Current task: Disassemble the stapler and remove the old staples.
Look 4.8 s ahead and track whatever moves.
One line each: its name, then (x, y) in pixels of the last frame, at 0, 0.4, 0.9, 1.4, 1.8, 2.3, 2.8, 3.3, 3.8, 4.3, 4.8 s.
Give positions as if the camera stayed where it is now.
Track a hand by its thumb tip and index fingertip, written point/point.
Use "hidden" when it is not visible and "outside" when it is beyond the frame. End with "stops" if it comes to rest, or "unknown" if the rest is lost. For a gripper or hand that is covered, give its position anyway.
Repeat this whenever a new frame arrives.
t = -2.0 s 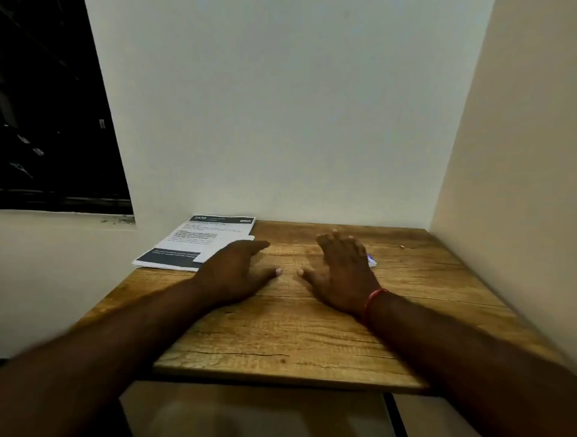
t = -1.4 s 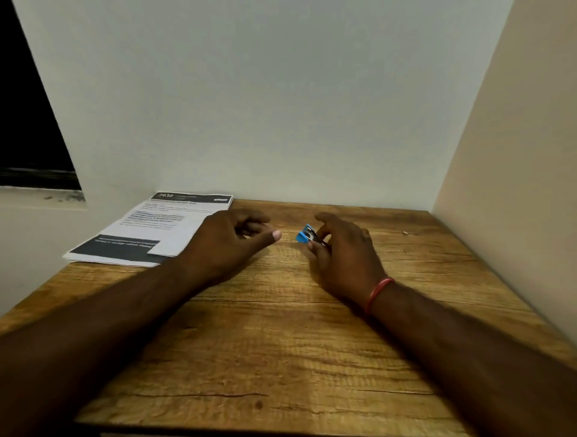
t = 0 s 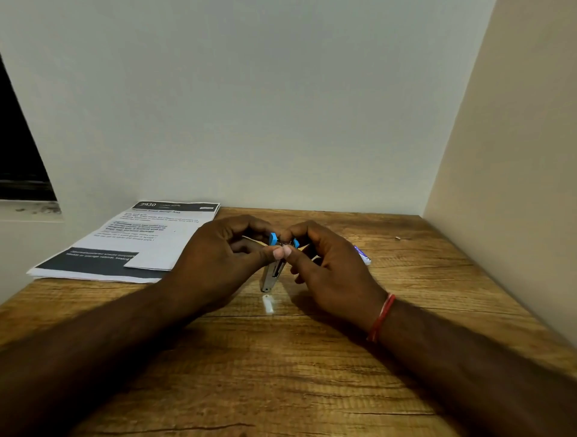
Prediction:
small blue and silver stapler: (275, 264) (276, 267) (283, 268) (265, 270) (258, 267) (265, 264) (263, 271) (265, 280) (271, 269) (261, 266) (270, 271)
left hand: (287, 248)/(277, 232) (291, 250)/(281, 237) (290, 250)/(279, 240) (282, 254)/(275, 238) (285, 250)/(277, 238) (265, 257)/(255, 237) (280, 261)/(292, 229) (283, 275)/(281, 259) (278, 261)/(270, 245) (259, 239)/(260, 245) (271, 287)/(268, 258)
right hand: (284, 250)/(284, 245) (289, 250)/(290, 249) (292, 248)/(290, 248) (284, 250)/(284, 243) (288, 247)/(287, 249) (319, 230)/(313, 231) (308, 238)/(297, 236) (304, 246)/(295, 246) (308, 239)/(300, 240) (310, 238)/(303, 237) (307, 261)/(297, 246)

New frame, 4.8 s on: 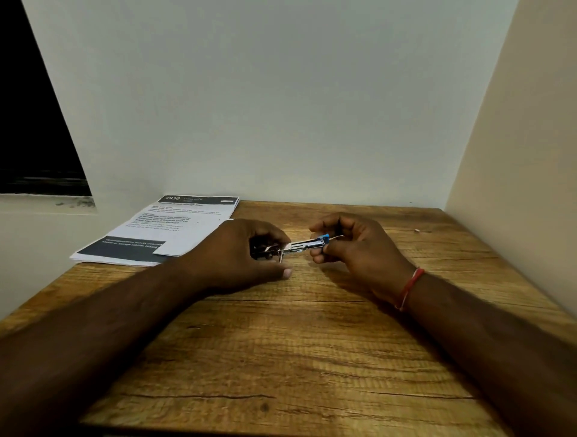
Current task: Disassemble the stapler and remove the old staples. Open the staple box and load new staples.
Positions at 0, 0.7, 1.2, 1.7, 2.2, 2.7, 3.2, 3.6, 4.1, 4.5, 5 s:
small blue and silver stapler: (291, 248) (284, 244) (285, 255) (285, 264) stops
small blue staple box: hidden hidden hidden hidden hidden (359, 232) (321, 243) (320, 247) (317, 249) (304, 264) (290, 292)
left hand: (290, 273)/(286, 246) (288, 262)/(288, 233) (285, 238)/(265, 262) (285, 238)/(284, 258) (286, 234)/(282, 256) (274, 214)/(276, 225) (302, 237)/(295, 251) (300, 236)/(299, 253) (302, 237)/(287, 245) (297, 284)/(290, 260) (285, 305)/(278, 279)
right hand: (325, 250)/(315, 235) (323, 250)/(308, 234) (322, 240)/(313, 243) (315, 252)/(310, 252) (325, 238)/(331, 229) (348, 238)/(352, 233) (312, 251)/(314, 237) (313, 257)/(312, 238) (308, 259)/(306, 237) (307, 276)/(317, 253) (310, 304)/(300, 262)

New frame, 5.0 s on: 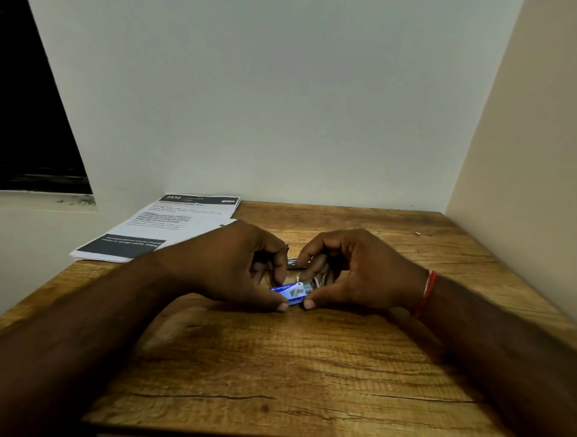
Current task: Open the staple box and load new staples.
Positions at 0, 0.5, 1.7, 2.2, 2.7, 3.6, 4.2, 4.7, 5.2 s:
small blue staple box: (291, 293) (281, 304) stops
longer strip of staples: hidden hidden (301, 299) (298, 294) (302, 253) (305, 239) (299, 258) (297, 261) (296, 262)
left hand: (286, 306)/(279, 279) (274, 316)/(275, 290) (279, 315)/(274, 291) (278, 314)/(274, 292) (297, 250)/(294, 255) (295, 231)/(293, 253) (285, 265)/(291, 239) (284, 263)/(292, 246) (284, 262)/(291, 246)
right hand: (311, 305)/(302, 263) (312, 289)/(310, 286) (308, 291)/(308, 292) (304, 291)/(307, 295) (305, 254)/(305, 262) (310, 242)/(304, 235) (305, 252)/(303, 256) (303, 256)/(303, 256) (303, 256)/(298, 255)

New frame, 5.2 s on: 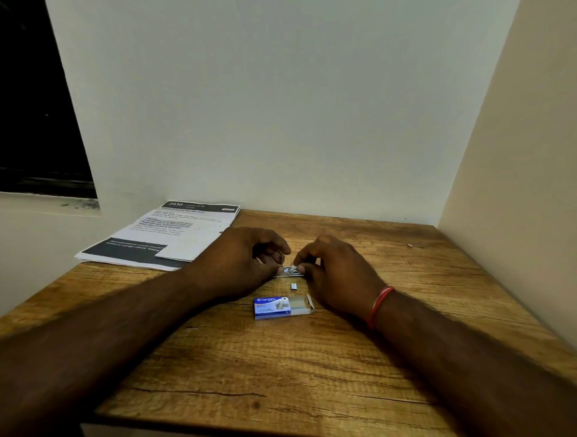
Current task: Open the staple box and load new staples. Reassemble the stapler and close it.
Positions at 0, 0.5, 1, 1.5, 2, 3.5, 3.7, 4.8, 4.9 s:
small blue and silver stapler: (286, 273) (286, 273) (286, 273) (286, 273) (286, 273) (297, 274) (279, 274) (293, 258) (292, 258)
left hand: (280, 269)/(287, 254) (281, 268)/(287, 254) (284, 262)/(284, 256) (283, 263)/(284, 256) (284, 262)/(285, 255) (292, 265)/(297, 254) (267, 256)/(265, 250) (288, 257)/(285, 247) (291, 258)/(290, 249)
right hand: (298, 264)/(294, 263) (306, 268)/(288, 257) (311, 269)/(291, 265) (314, 272)/(295, 262) (317, 268)/(302, 265) (314, 272)/(310, 261) (307, 277)/(306, 264) (304, 253)/(299, 240) (303, 255)/(296, 242)

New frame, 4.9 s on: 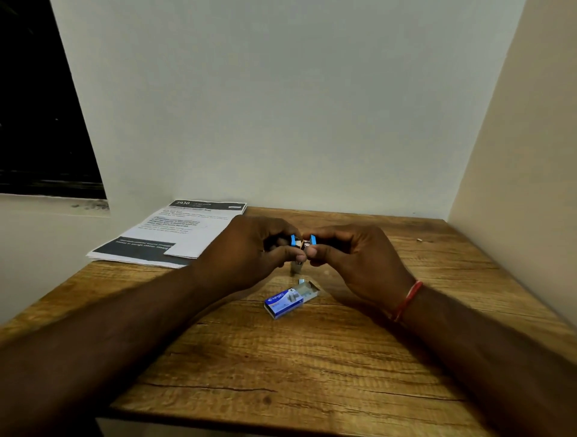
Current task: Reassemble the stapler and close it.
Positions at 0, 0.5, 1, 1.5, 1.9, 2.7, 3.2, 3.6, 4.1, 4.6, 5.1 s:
small blue and silver stapler: (300, 253) (303, 251) (289, 244) (286, 254) stops
small blue staple box: (287, 301) (287, 301) (287, 301) (287, 301) (287, 301) (289, 302) (286, 300) (288, 298) (290, 298) (292, 292) (374, 254)
short piece of staple strip: (301, 280) (301, 280) (301, 280) (301, 281) (304, 282) (300, 291) (304, 294) (304, 294) hidden hidden hidden
left hand: (299, 254)/(298, 244) (300, 256)/(299, 252) (284, 236)/(275, 235) (280, 258)/(263, 254) (281, 261)/(263, 249) (290, 310)/(274, 283) (283, 317)/(272, 288) (286, 312)/(276, 288) (293, 308)/(283, 286) (293, 305)/(283, 272) (283, 250)/(259, 246)
right hand: (311, 250)/(304, 237) (309, 253)/(300, 236) (314, 246)/(316, 228) (307, 279)/(294, 277) (309, 278)/(306, 280) (301, 287)/(299, 285) (315, 275)/(316, 280) (311, 290)/(308, 280) (311, 287)/(305, 273) (301, 306)/(296, 287) (376, 265)/(387, 259)

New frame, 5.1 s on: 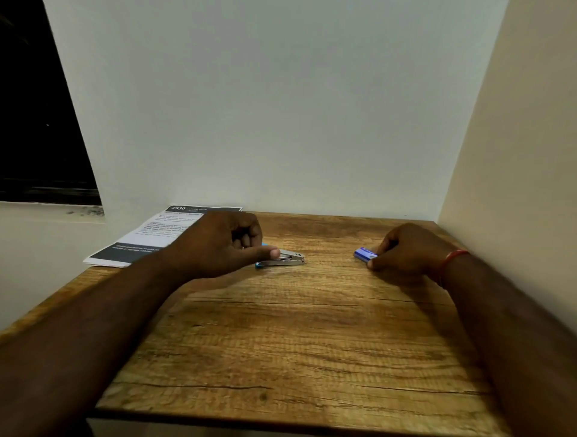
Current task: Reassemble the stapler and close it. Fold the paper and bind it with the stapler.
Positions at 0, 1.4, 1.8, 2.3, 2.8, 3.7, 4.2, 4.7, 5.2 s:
small white sheet of paper: hidden (209, 247) (211, 248) (219, 205) (292, 218) (296, 227) (305, 238) (309, 245) (318, 268)
left hand: (277, 253)/(254, 250) (208, 243)/(175, 252) (225, 248)/(188, 239) (201, 184)/(201, 196) (262, 197)/(257, 196) (280, 227)/(279, 207) (284, 232)/(286, 215) (285, 231)/(287, 230) (299, 257)/(311, 251)
right hand: (369, 267)/(379, 260) (323, 250)/(333, 243) (318, 253)/(328, 245) (324, 233)/(329, 229) (310, 238)/(309, 221) (317, 237)/(317, 216) (321, 232)/(319, 220) (323, 225)/(323, 225) (320, 231)/(321, 217)

